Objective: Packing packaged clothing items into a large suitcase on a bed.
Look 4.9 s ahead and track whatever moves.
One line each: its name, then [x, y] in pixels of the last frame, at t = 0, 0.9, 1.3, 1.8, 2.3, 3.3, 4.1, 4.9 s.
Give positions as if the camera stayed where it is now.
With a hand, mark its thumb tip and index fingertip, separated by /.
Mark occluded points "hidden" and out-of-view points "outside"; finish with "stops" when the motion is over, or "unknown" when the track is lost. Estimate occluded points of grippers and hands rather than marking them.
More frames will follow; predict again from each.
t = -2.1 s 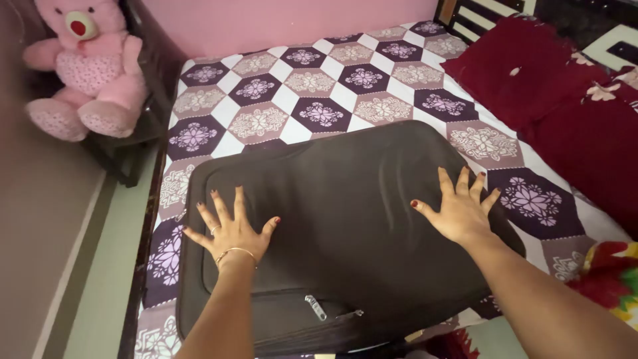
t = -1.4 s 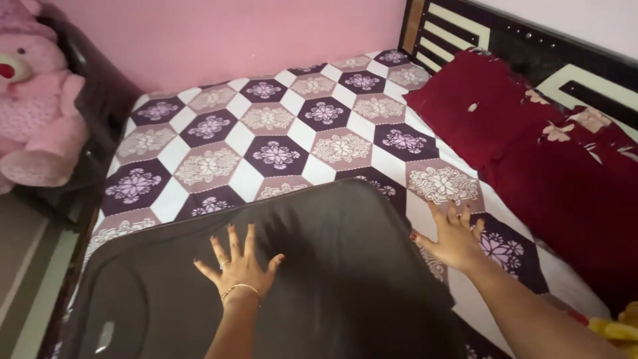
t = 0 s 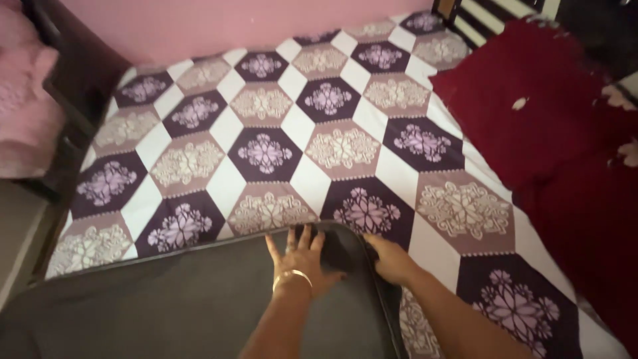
large dark gray suitcase with red lining: [219, 309] [222, 299] [214, 293] [223, 286] [224, 285] [218, 300] [216, 323] [216, 346]
left hand: [344, 279]/[320, 230] [342, 271]/[321, 226] [356, 269]/[356, 230] [344, 260]/[350, 238] [342, 263]/[352, 234] [331, 294]/[331, 256] [302, 316]/[315, 274] outside
right hand: [375, 260]/[360, 237] [382, 259]/[379, 251] [367, 262]/[364, 249] [373, 260]/[370, 258] [390, 267]/[370, 256] [417, 330]/[412, 321] [414, 317]/[407, 314] outside

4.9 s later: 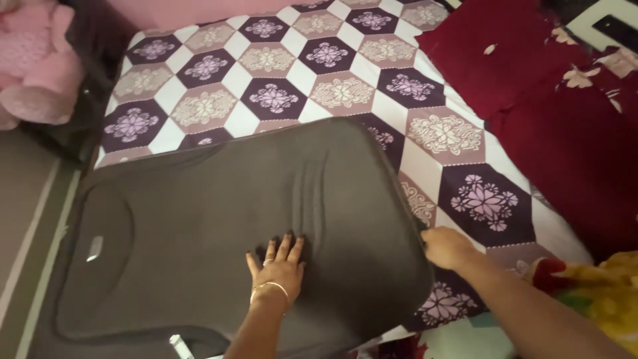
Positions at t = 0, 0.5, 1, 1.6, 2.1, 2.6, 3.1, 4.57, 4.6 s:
large dark gray suitcase with red lining: [239, 244] [247, 246] [245, 254] [250, 311] [248, 295] [235, 301] [234, 321] [224, 314] [226, 314]
left hand: [300, 264]/[298, 237] [291, 297]/[288, 263] [300, 340]/[281, 295] outside outside outside outside outside outside
right hand: [428, 247]/[426, 245] [448, 288]/[444, 282] [421, 318]/[425, 319] outside outside outside outside outside outside

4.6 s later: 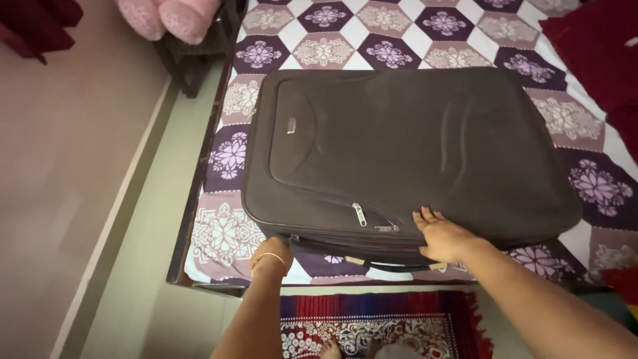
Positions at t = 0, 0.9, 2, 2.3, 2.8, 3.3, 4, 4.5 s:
large dark gray suitcase with red lining: [401, 165] [411, 172] [404, 166] [393, 167] [371, 148] [360, 136] [338, 133] [330, 128]
left hand: [284, 256]/[282, 258] [301, 246]/[286, 248] [264, 240]/[265, 241] [255, 225]/[258, 225] [236, 194]/[239, 198] [243, 188]/[246, 191] [254, 159]/[258, 160] [248, 157]/[248, 156]
right hand: [422, 250]/[417, 211] [431, 255]/[416, 218] [363, 191]/[359, 187] [316, 216]/[309, 202] [315, 186]/[303, 188] [293, 162]/[287, 161] [269, 156]/[266, 149] [238, 157]/[241, 145]

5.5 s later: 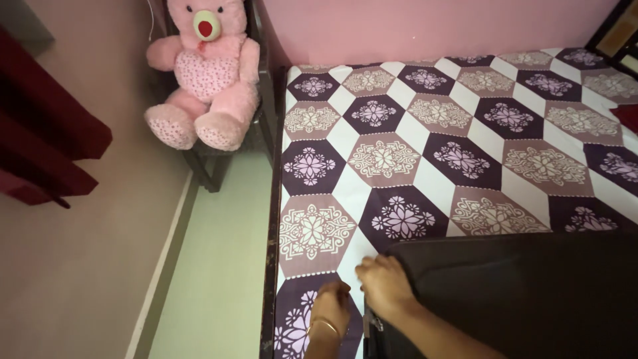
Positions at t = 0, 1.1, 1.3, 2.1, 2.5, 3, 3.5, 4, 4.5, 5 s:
large dark gray suitcase with red lining: [513, 297] [519, 358] outside outside outside outside outside outside outside outside
left hand: [342, 295]/[347, 290] [318, 284]/[321, 283] [320, 282]/[321, 282] [312, 350]/[315, 346] outside outside outside outside outside outside
right hand: [365, 286]/[363, 283] [368, 272]/[375, 264] [368, 279]/[376, 270] [451, 337]/[441, 312] outside outside outside outside outside outside

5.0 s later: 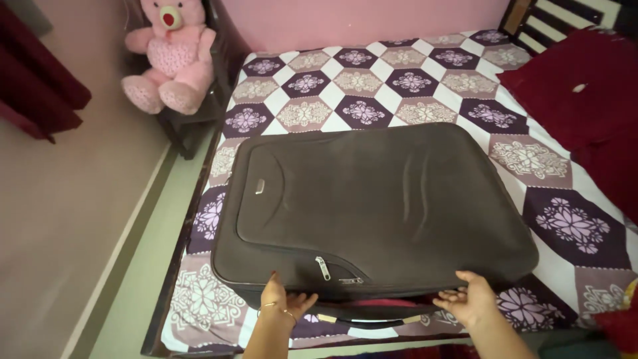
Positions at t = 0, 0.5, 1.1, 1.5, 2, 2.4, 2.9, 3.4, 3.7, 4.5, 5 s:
large dark gray suitcase with red lining: [369, 221] [370, 226] [380, 224] [386, 221] [384, 202] [360, 177] [372, 134] [365, 82] [359, 63] [372, 71] [369, 64]
left hand: [276, 270]/[287, 290] [288, 274]/[298, 294] [272, 235]/[281, 235] [250, 140]/[258, 135] [254, 132]/[242, 128] [268, 124]/[235, 147] [287, 96]/[235, 109] [285, 56]/[244, 34] [293, 35]/[250, 8] [308, 36]/[260, 6] [310, 47]/[275, 13]
right hand: [458, 273]/[454, 286] [458, 267]/[448, 280] [484, 230]/[463, 239] [501, 194]/[493, 183] [404, 211]/[407, 173] [424, 160]/[410, 136] [460, 94]/[449, 74] [484, 42]/[543, 2] [483, 50]/[529, 34] [490, 52]/[522, 49] [479, 46]/[484, 37]

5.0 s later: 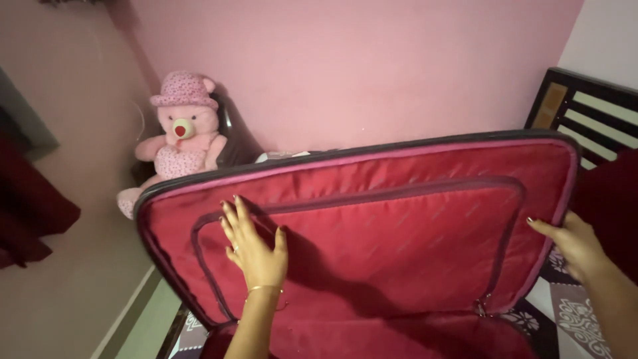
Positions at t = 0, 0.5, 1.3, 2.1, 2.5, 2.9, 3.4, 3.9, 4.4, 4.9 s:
large dark gray suitcase with red lining: [364, 259] [356, 249] [346, 239] [332, 235] [333, 238] [340, 241] [343, 243] [347, 251] [349, 265] [349, 265]
left hand: [284, 231]/[233, 199] [347, 242]/[322, 203] [352, 241]/[337, 206] [346, 244]/[333, 214] [345, 245]/[331, 215] [343, 246]/[331, 219] [342, 246]/[329, 220] [336, 254]/[323, 226] [327, 260]/[313, 225] [278, 296]/[259, 251]
right hand: [531, 222]/[537, 205] [501, 203]/[510, 190] [484, 200]/[491, 194] [468, 202]/[482, 196] [468, 210]/[481, 206] [469, 218]/[477, 219] [472, 227]/[479, 229] [483, 235]/[500, 229] [485, 249]/[494, 223] [497, 260]/[506, 223]

